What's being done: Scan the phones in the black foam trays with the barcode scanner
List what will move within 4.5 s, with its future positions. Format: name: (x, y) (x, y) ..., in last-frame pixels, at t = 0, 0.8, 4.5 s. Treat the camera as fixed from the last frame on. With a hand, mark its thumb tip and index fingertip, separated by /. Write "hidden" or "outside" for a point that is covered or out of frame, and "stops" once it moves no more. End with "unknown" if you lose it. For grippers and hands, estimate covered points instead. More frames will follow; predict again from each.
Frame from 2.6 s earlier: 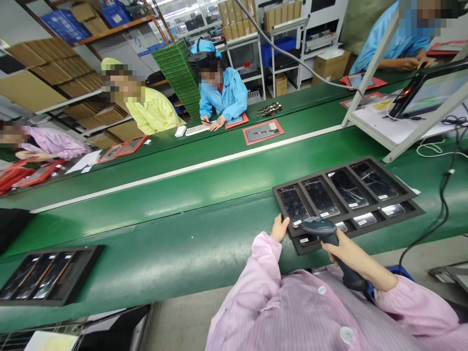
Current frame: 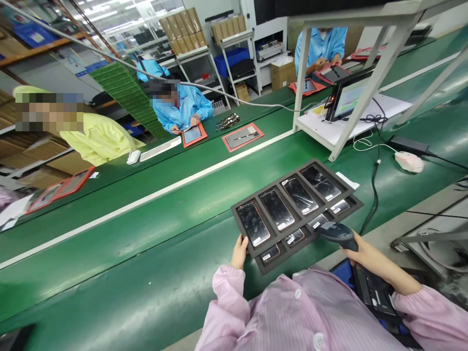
black handheld barcode scanner: (340, 236) (355, 226) hidden
black foam tray with four phones: (291, 203) (288, 204) outside
left hand: (248, 234)/(246, 230) (243, 238)/(241, 234) outside
right hand: (340, 249)/(336, 230) (358, 238)/(349, 223) outside

